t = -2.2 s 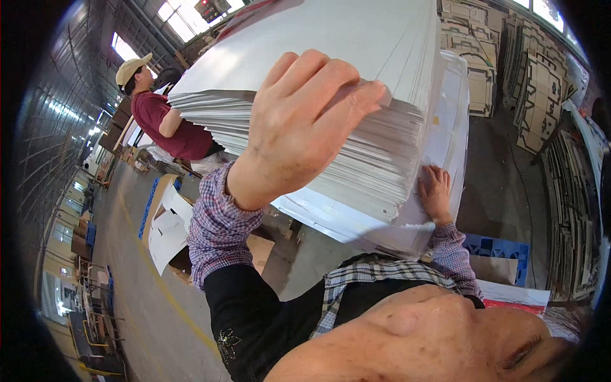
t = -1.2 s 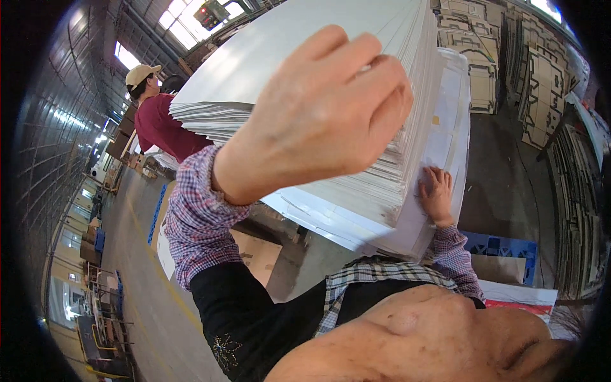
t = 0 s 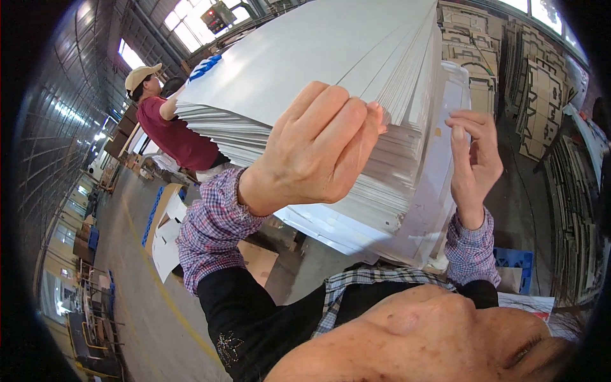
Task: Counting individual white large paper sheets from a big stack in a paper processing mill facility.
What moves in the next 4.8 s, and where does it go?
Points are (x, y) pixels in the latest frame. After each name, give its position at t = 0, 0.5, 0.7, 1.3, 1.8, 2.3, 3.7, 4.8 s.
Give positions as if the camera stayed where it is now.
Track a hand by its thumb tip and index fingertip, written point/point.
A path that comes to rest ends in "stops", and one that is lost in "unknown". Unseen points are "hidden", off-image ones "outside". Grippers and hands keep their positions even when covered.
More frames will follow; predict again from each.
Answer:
fanned bunch of large white paper sheets: (320, 48) (310, 47) (304, 47) (295, 45) stops
left hand: (360, 125)/(366, 109) (338, 131)/(353, 106) (340, 130)/(358, 108) (360, 117)/(372, 95) (344, 108)/(349, 101) (344, 123)/(350, 108) (338, 116)/(353, 105) (344, 119)/(354, 104)
right hand: (450, 129)/(451, 120) (382, 129)/(382, 101) (376, 128)/(379, 97) (368, 134)/(379, 105) (364, 134)/(377, 104) (375, 130)/(380, 102) (373, 125)/(387, 84) (374, 128)/(381, 92)

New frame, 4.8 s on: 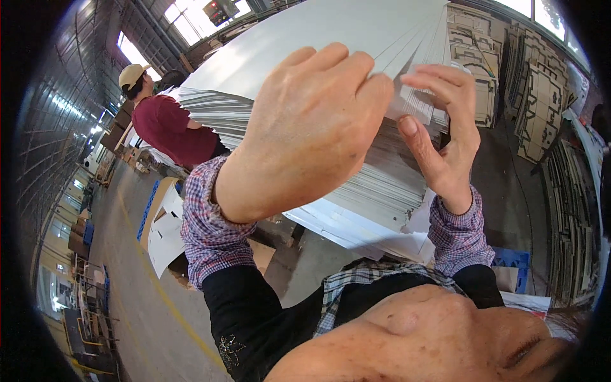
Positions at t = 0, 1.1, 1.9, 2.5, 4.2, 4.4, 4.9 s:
fanned bunch of large white paper sheets: (325, 29) (341, 27) (320, 28) (333, 31) (326, 28) (330, 30) (323, 32)
left hand: (368, 109)/(380, 94) (367, 99)/(367, 91) (386, 86)/(397, 80) (367, 114)/(380, 98) (387, 92)/(402, 85) (362, 95)/(377, 89) (368, 96)/(373, 89)
right hand: (397, 121)/(405, 85) (390, 124)/(395, 98) (397, 127)/(406, 96) (401, 122)/(405, 93) (397, 124)/(407, 97) (397, 121)/(404, 97) (410, 115)/(422, 83)

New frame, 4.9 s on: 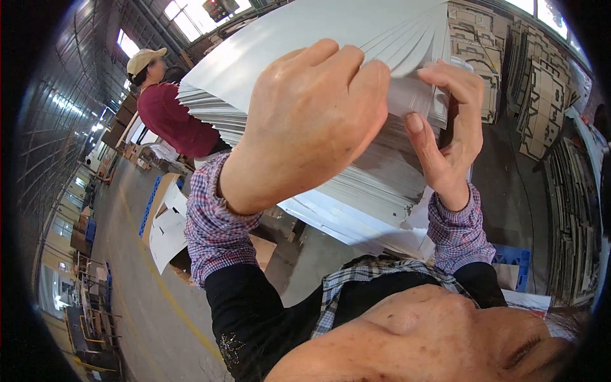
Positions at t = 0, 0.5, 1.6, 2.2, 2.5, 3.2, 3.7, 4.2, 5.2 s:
left hand: (366, 91)/(370, 84) (377, 92)/(391, 87) (404, 85)/(416, 77) (369, 111)/(381, 97) (378, 85)/(379, 80) (377, 106)/(385, 95) (397, 80)/(404, 77) (378, 102)/(382, 99) (386, 93)/(394, 89)
right hand: (409, 111)/(421, 79) (395, 120)/(405, 94) (395, 121)/(407, 94) (414, 114)/(415, 91) (414, 112)/(429, 81) (422, 112)/(418, 91) (405, 120)/(410, 95) (409, 117)/(409, 97) (415, 115)/(417, 93)

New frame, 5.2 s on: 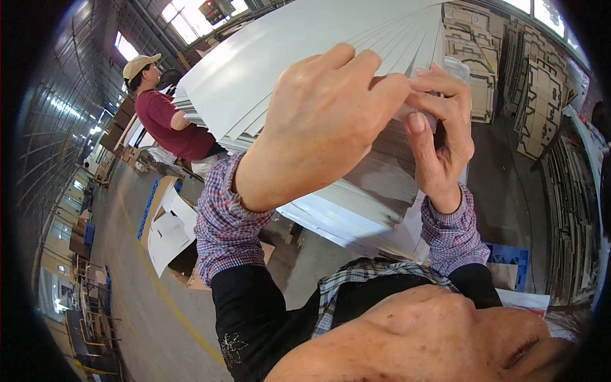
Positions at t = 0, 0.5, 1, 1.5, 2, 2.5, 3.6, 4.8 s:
fanned bunch of large white paper sheets: (315, 36) (315, 35) (318, 33) (312, 36) (313, 31) (326, 33) (320, 38) (284, 70)
left hand: (373, 96)/(381, 93) (374, 102)/(379, 92) (391, 94)/(406, 90) (379, 118)/(385, 102) (390, 83)/(392, 84) (381, 97)/(391, 92) (361, 99)/(374, 88) (451, 297)/(480, 296)
right hand: (404, 118)/(406, 96) (417, 113)/(419, 86) (397, 123)/(403, 98) (413, 119)/(417, 90) (399, 125)/(406, 98) (392, 123)/(400, 97) (397, 113)/(405, 92) (440, 176)/(443, 172)

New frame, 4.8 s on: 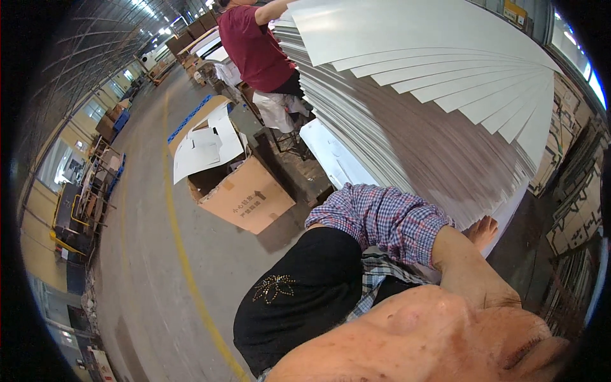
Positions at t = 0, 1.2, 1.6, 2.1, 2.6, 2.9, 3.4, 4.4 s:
fanned bunch of large white paper sheets: (439, 53) (465, 59) (463, 64) (445, 63) stops
left hand: (484, 323)/(498, 334) (439, 66)/(448, 46) (439, 75)/(449, 47) (342, 116)/(356, 108) (396, 220)/(388, 222) stops
right hand: (481, 218)/(484, 216) (477, 219)/(481, 216) (476, 220)/(480, 218) (476, 221)/(481, 218) (475, 221)/(483, 215) (474, 224)/(484, 216) (473, 232)/(485, 220) (471, 233)/(485, 220)

